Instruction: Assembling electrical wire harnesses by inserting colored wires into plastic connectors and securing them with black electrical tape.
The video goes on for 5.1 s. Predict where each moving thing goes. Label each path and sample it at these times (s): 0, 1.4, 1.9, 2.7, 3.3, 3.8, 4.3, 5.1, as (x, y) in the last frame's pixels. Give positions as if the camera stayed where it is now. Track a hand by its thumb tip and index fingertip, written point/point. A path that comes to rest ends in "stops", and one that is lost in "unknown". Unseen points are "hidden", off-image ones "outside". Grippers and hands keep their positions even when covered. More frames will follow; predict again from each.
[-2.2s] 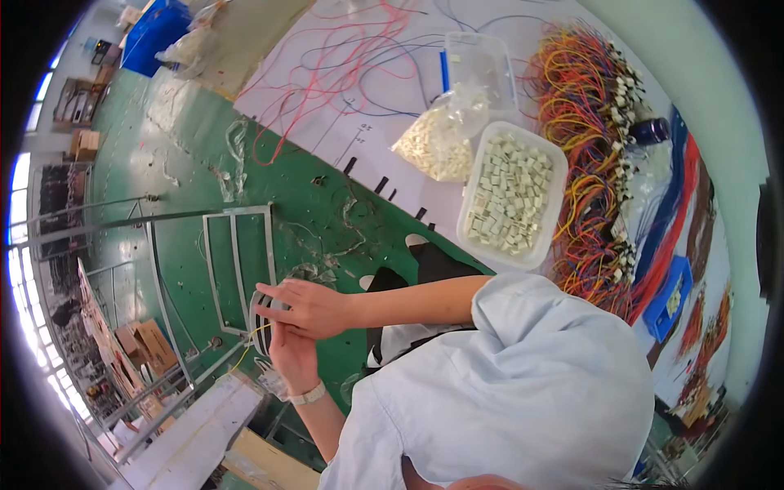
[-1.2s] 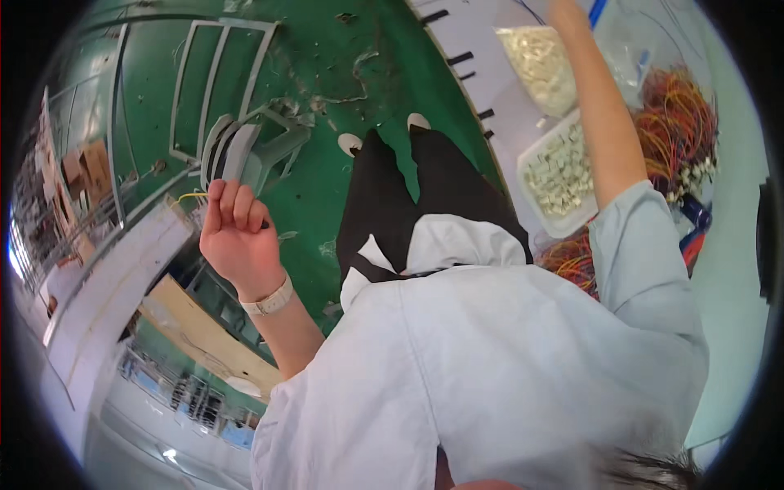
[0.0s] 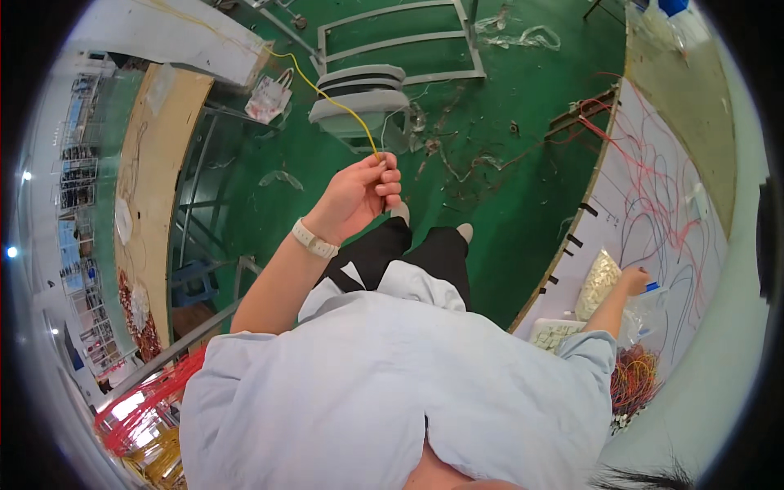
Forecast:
yellow and gray wire harness: (358, 119) (258, 147) (232, 154) (253, 135) (234, 132) (268, 142) (328, 128) (403, 128)
black electrical tape roll: hidden (277, 196) (226, 189) (227, 188) (261, 179) (248, 197) (274, 204) hidden
left hand: (384, 163)/(392, 164) (266, 187)/(271, 194) (235, 203)/(227, 219) (233, 190)/(239, 196) (228, 185)/(232, 198) (243, 202)/(241, 199) (281, 190)/(280, 174) (331, 202)/(339, 221)
right hand: (634, 265)/(637, 271) (279, 206)/(287, 194) (231, 193)/(230, 186) (232, 206)/(227, 173) (263, 169)/(262, 149) (240, 207)/(257, 196) (254, 222)/(307, 146) (346, 211)/(352, 206)

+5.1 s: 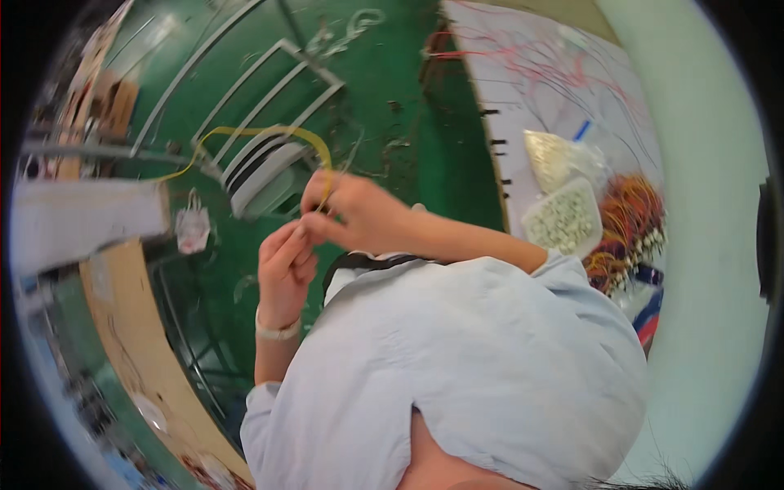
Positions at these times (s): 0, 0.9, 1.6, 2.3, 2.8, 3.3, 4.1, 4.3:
yellow and gray wire harness: (312, 140) (375, 182) (218, 357) (190, 234) (205, 328) (174, 333) (361, 228) (372, 233)
left hand: (300, 226)/(315, 236) (390, 244)/(380, 248) (145, 434)/(140, 427) (143, 234)/(160, 239) (213, 385)/(236, 390) (300, 386)/(308, 389) (344, 202)/(358, 206) (285, 181)/(289, 172)
right hand: (314, 223)/(316, 216) (500, 92)/(518, 88) (393, 82)/(386, 85) (462, 219)/(470, 225) (224, 211)/(233, 207) unknown

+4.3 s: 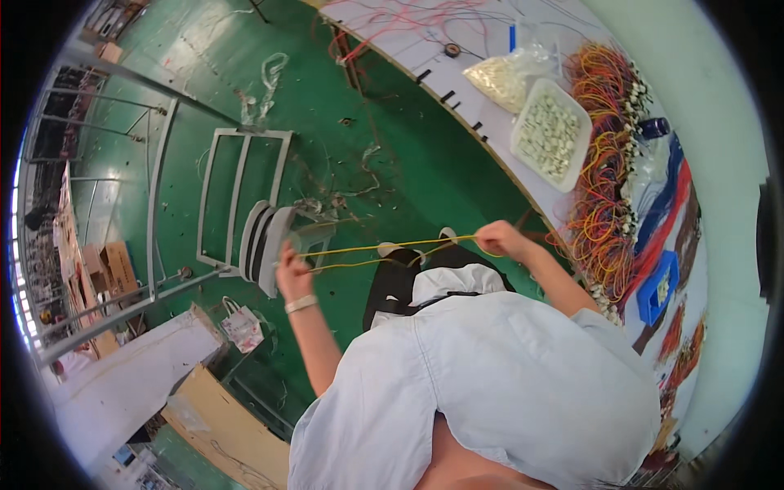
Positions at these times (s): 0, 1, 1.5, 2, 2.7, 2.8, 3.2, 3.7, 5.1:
yellow and gray wire harness: (386, 247) (562, 237) (568, 229) (571, 263) (588, 272) (591, 254) (561, 218) (459, 292) (291, 297)
large white plastic connector: hidden hidden hidden hidden hidden hidden (574, 238) (484, 316) (297, 307)
red wire: hidden (613, 170) (593, 246) (562, 229) (605, 250) (605, 264) (577, 274) (501, 297) hidden
left hand: (289, 249)/(288, 240) (510, 266)/(507, 274) (460, 164)/(464, 160) (485, 139)/(477, 142) (562, 155)/(557, 144) (572, 152)/(569, 140) (570, 244)/(572, 232) (482, 326)/(487, 302) (295, 313)/(282, 301)
right hand: (476, 240)/(487, 250) (622, 182)/(616, 178) (609, 264)/(603, 266) (591, 254)/(589, 255) (625, 277)/(619, 275) (620, 264)/(614, 265) (604, 247)/(601, 255) (509, 305)/(514, 297) (307, 306)/(321, 300)

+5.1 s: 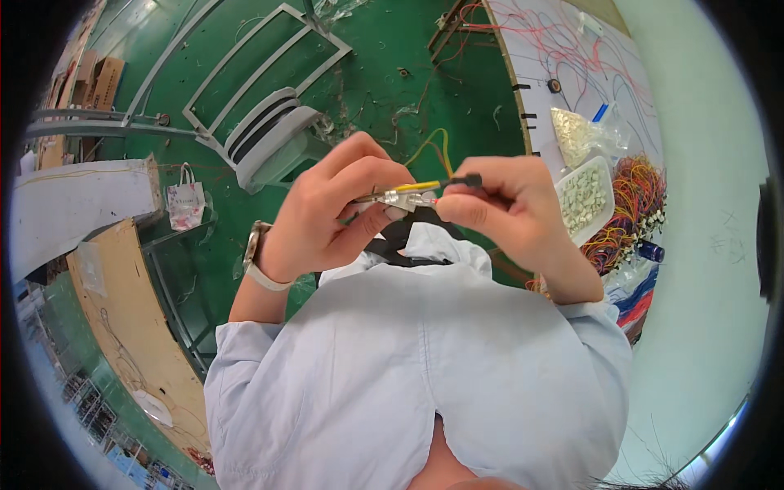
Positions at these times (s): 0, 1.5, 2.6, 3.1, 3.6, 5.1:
yellow and gray wire harness: (416, 186) (483, 103) (380, 219) (380, 198) (464, 106) (508, 105)
large white plastic connector: (410, 202) (482, 134) (353, 238) (361, 219) hidden (481, 97)
red wire: hidden hidden (353, 208) (368, 188) hidden (506, 98)
brown wire: hidden hidden (402, 170) (392, 145) hidden hidden
left hand: (390, 208)/(406, 184) (483, 139)/(487, 127) (355, 234)/(351, 239) (364, 214)/(359, 217) (444, 110)/(446, 107) (496, 105)/(500, 94)
right hand: (445, 208)/(456, 211) (507, 134)/(508, 141) (405, 173)/(405, 172) (386, 159)/(387, 161) (486, 78)/(475, 83) (589, 119)/(588, 122)

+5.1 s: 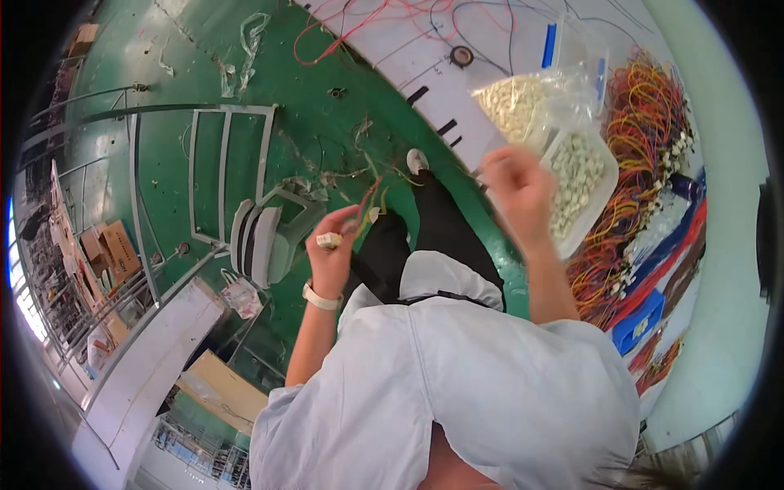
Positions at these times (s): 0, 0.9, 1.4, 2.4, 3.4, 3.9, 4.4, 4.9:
yellow and gray wire harness: (370, 208) (320, 336) (312, 390) (305, 388) (329, 384) (292, 416) (243, 366) (291, 397)
large white plastic connector: (328, 241) (282, 338) (280, 390) (280, 395) (300, 395) (253, 443) (239, 432) (226, 422)
small white plastic connector: hidden (305, 329) (304, 382) (300, 383) (296, 372) (240, 426) (230, 411) (220, 396)
red wire: (365, 200) (317, 340) (314, 356) (307, 390) (294, 403) (286, 410) (233, 343) (281, 388)
brown wire: hidden (327, 320) (316, 382) (313, 383) (314, 376) (289, 406) (284, 306) (261, 394)
left hand: (355, 225)/(352, 205) (295, 327)/(303, 325) (292, 384)/(301, 378) (285, 384)/(295, 380) (307, 376)/(312, 362) (250, 434)/(256, 408) (203, 474)/(202, 471) (229, 406)/(239, 398)
right hand: (485, 163)/(490, 164) (336, 333)/(334, 329) (324, 388)/(325, 384) (323, 389)/(328, 386) (325, 379)/(324, 374) (330, 380)/(326, 382) (357, 208)/(365, 211) (267, 395)/(273, 372)

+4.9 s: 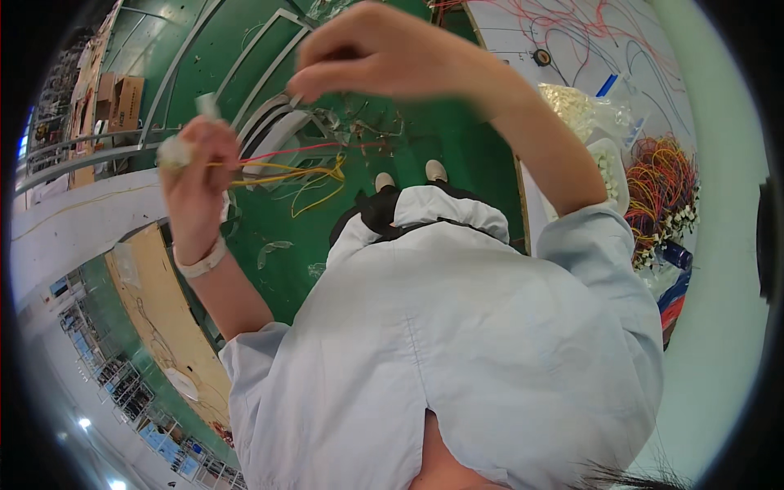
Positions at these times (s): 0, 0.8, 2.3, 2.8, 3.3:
yellow and gray wire harness: (282, 175) (186, 246) hidden hidden (259, 317)
red wire: (282, 152) (193, 275) hidden hidden (234, 344)
brown wire: (270, 120) (416, 86) (335, 180) (294, 278) (285, 160)
left hand: (201, 130)/(222, 132) (82, 330)/(83, 326) unknown
right hand: (304, 88)/(321, 90) (607, 63)/(611, 81) (384, 126)/(387, 129) (354, 224)/(345, 224) (331, 147)/(351, 161)

